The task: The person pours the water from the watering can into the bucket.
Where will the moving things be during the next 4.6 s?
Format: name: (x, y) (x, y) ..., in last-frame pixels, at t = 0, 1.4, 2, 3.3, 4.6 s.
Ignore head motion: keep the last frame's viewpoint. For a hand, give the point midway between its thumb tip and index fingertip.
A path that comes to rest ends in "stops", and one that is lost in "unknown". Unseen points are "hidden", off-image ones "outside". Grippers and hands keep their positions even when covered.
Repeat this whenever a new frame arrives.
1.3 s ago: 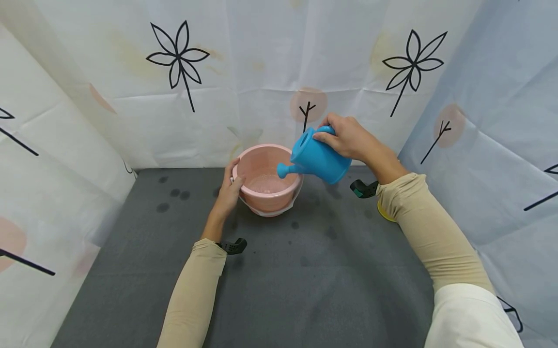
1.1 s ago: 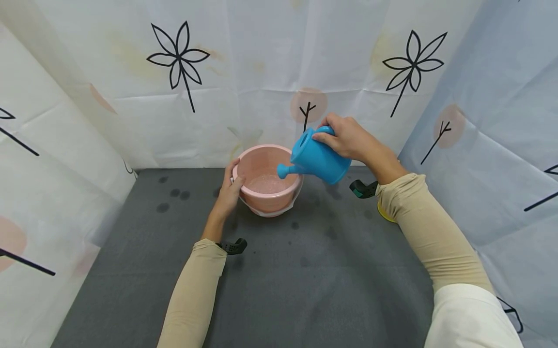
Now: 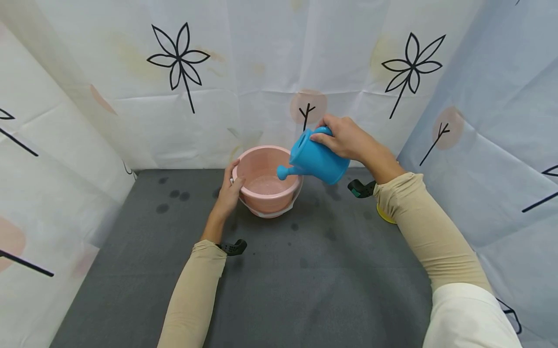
blue watering can: (319, 159) (317, 155) (311, 156) (305, 151) (301, 151)
right hand: (317, 135) (311, 131) (303, 133) (292, 126) (285, 126)

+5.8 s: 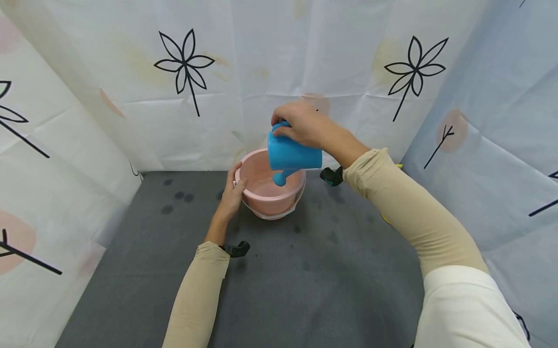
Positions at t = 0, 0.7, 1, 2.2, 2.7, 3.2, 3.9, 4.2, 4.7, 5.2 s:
blue watering can: (295, 152) (293, 152) (296, 150) (317, 167) (322, 179) (334, 179) (344, 187) (348, 190) (352, 193) (352, 197)
right hand: (272, 130) (269, 131) (277, 128) (332, 149) (347, 168) (361, 175) (369, 190) (366, 194) (367, 198) (364, 207)

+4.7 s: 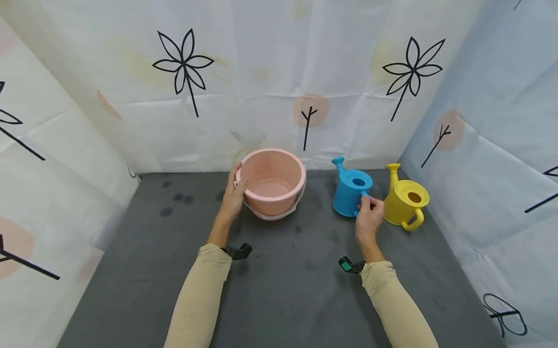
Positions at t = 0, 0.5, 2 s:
blue watering can: (352, 192) (352, 196) (346, 203)
left hand: (242, 170) (243, 169) (250, 159)
right hand: (367, 197) (364, 206) (339, 165)

